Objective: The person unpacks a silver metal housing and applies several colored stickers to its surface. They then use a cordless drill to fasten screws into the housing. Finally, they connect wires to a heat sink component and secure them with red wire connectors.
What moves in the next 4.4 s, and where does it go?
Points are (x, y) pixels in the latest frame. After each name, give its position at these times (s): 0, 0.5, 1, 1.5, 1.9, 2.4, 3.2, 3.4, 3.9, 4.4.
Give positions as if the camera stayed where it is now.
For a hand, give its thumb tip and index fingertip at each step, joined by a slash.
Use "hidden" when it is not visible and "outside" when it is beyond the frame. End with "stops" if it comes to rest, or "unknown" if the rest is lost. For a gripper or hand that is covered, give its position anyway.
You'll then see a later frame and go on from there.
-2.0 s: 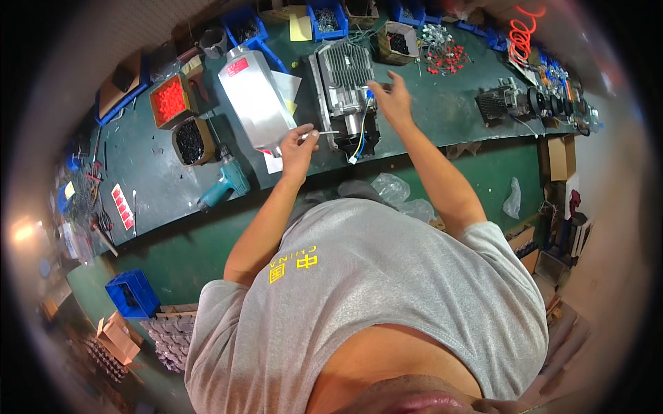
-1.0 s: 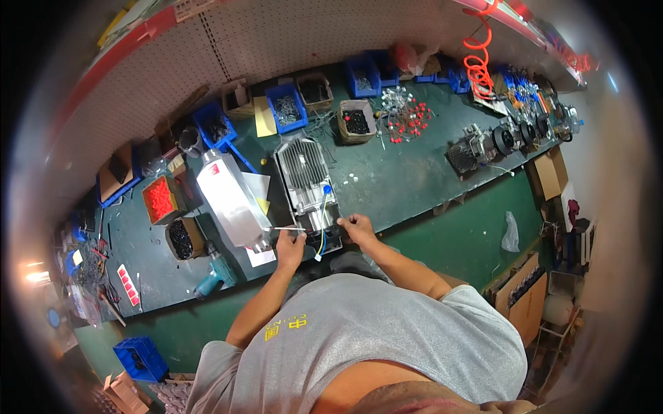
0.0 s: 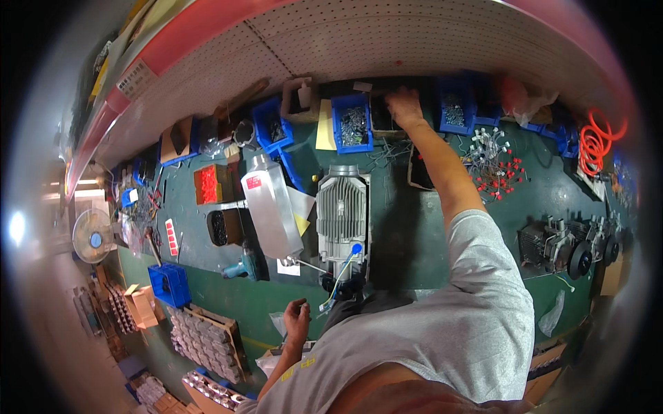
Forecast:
white wire with white plug: (310, 266) (310, 266) (310, 266) (310, 266) (310, 266) (310, 266) (306, 243) (338, 258) (349, 261) (349, 260)
small black rubber part: hidden hidden hidden (391, 102) (414, 108) (355, 272) hidden hidden hidden hidden
left hand: (306, 303)/(306, 300) (301, 298)/(301, 295) (302, 310)/(301, 307) (304, 306)/(304, 303) (297, 290)/(298, 287) (346, 283)/(348, 270) (301, 272)/(305, 269) (312, 266)/(315, 264) (321, 259)/(318, 261) (321, 262)/(316, 265)
right hand: (394, 108)/(391, 103) (391, 104)/(388, 98) (388, 110)/(388, 101) (391, 109)/(387, 98) (416, 112)/(419, 99) (358, 268)/(359, 259) (317, 255)/(318, 248) (338, 259)/(345, 253) (346, 266)/(346, 262) (346, 266)/(346, 262)

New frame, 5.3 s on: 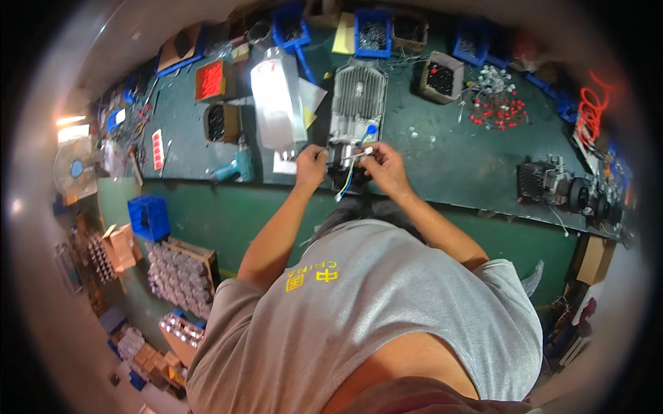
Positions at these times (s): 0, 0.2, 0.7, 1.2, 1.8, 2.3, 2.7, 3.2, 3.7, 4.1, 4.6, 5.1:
left hand: (324, 151)/(324, 153) (322, 152)/(322, 153) (316, 179)/(315, 184) (282, 193)/(281, 195) (221, 84)/(221, 86) (225, 88)/(225, 86) (217, 82)/(216, 81) (301, 123)/(300, 114) (323, 129)/(325, 121) (336, 135)/(338, 127) (337, 123)/(336, 123) (339, 79)/(341, 83)
right hand: (363, 158)/(361, 149) (375, 155)/(374, 147) (438, 147)/(434, 151) (406, 137)/(406, 144) (425, 208)/(424, 212) (406, 211)/(406, 212) (404, 182)/(402, 186) (318, 115)/(310, 119) (335, 125)/(333, 126) (343, 129)/(342, 136) (343, 118)/(343, 121) (335, 87)/(342, 82)

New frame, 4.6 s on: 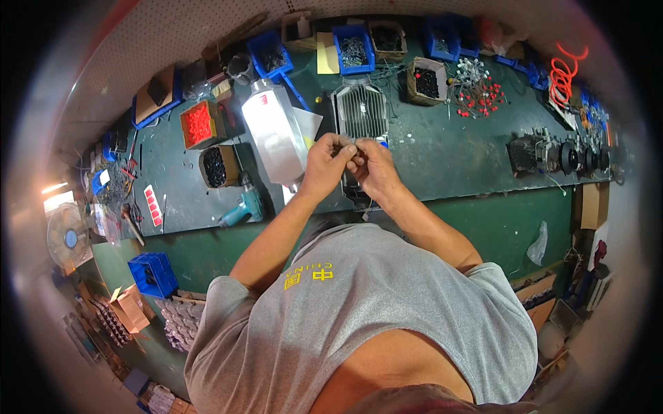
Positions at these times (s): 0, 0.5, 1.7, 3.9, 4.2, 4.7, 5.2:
left hand: (352, 147)/(350, 146) (338, 101)/(340, 105) (366, 128)/(365, 119) (379, 129)/(380, 126) (375, 130)/(374, 126) (373, 130)/(372, 124) (377, 138)/(374, 135)
right hand: (358, 140)/(358, 144) (338, 110)/(342, 104) (387, 109)/(368, 111) (385, 129)/(382, 129) (382, 129)/(376, 133) (382, 127)/(378, 135) (384, 142)/(381, 141)

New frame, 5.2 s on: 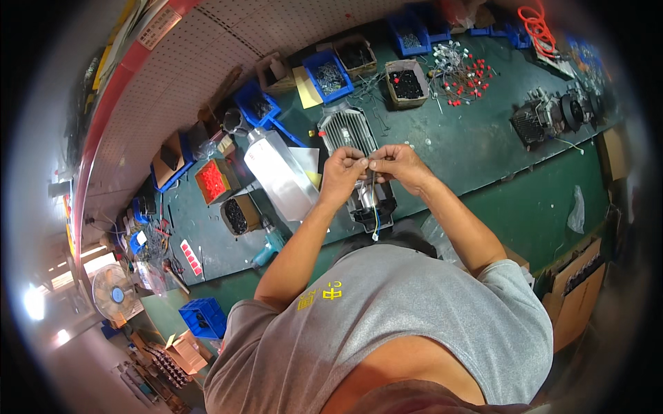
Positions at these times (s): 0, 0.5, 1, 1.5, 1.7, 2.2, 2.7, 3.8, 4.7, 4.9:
left hand: (365, 159)/(362, 156) (364, 138)/(361, 146) (359, 121)/(360, 124) (356, 125)/(355, 119) (356, 125)/(354, 119) (356, 121)/(354, 120) (355, 180)/(346, 195) (351, 222)/(345, 233) (328, 217)/(323, 228) (328, 215)/(322, 227)
right hand: (371, 161)/(369, 160) (369, 137)/(368, 138) (366, 117)/(364, 117) (364, 117)/(366, 118) (362, 117)/(367, 119) (363, 119)/(371, 120) (394, 147)/(393, 149) (387, 127)/(387, 123) (393, 145)/(402, 135) (389, 153)/(395, 141)

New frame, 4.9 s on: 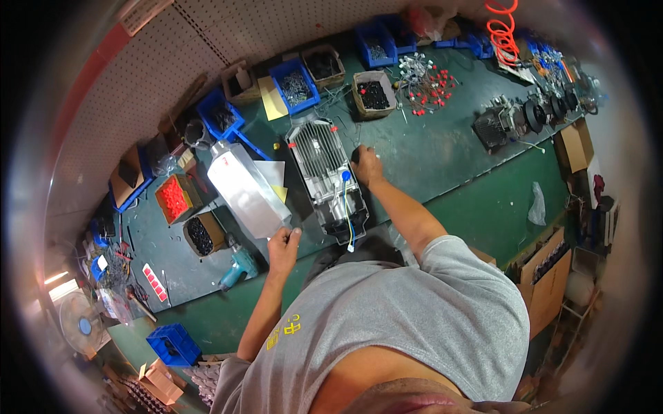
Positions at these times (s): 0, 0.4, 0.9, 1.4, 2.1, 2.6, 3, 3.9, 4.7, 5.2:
bent metal spring clip: (358, 140) (358, 151) (377, 176) (377, 163) hidden hidden (312, 256) (401, 114) (400, 112) (412, 157)
sensor wire with red connector: hidden hidden hidden hidden hidden hidden hidden hidden (399, 85) (397, 113)
left hand: (298, 231)/(293, 243) (305, 222)/(305, 235) (346, 171)/(342, 166) (354, 170)/(355, 184) (347, 101)/(339, 89) (351, 142)/(350, 118) (207, 187)/(228, 143) (322, 203)/(327, 202) (340, 208)/(342, 207) (363, 181)/(363, 171)
right hand: (354, 164)/(360, 152) (361, 169)/(360, 156) (385, 179)/(378, 173) (393, 153)/(385, 150) (327, 194)/(317, 195) (304, 237)/(299, 241) (314, 220)/(307, 227) (404, 112)/(408, 107) (401, 85)/(397, 81) (410, 136)/(395, 136)

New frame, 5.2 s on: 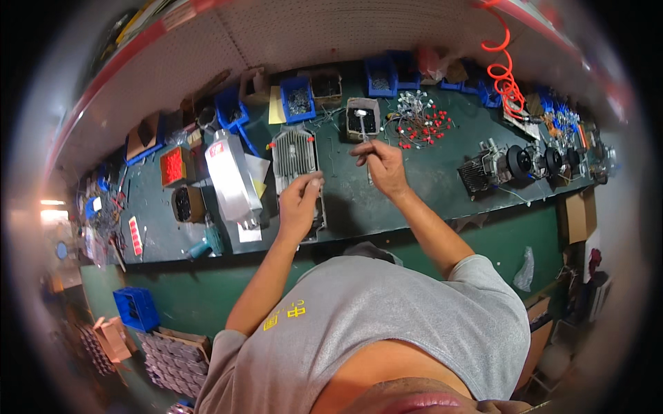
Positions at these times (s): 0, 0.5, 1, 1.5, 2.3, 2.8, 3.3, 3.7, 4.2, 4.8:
bent metal spring clip: (369, 174) (360, 180) (351, 186) (342, 193) hidden hidden hidden (302, 103) (294, 110) (289, 118)
sensor wire with red connector: (364, 131) (289, 197) (287, 207) (308, 195) (316, 189) (313, 192) (310, 190) (310, 183) stops
left hand: (316, 182)/(320, 176) (284, 195)/(289, 198) (281, 205)/(290, 214) (307, 189)/(305, 190) (298, 166)/(302, 177) (298, 168)/(296, 167) (298, 172)/(295, 155) stops
right hand: (371, 155)/(357, 152) (318, 208)/(305, 206) (294, 196)/(291, 181) (312, 166)/(316, 165) (310, 138)/(316, 130) (298, 146)/(303, 132) (302, 125)/(302, 126) (306, 104)/(304, 101) (294, 107)/(292, 106) (292, 117)/(290, 113)

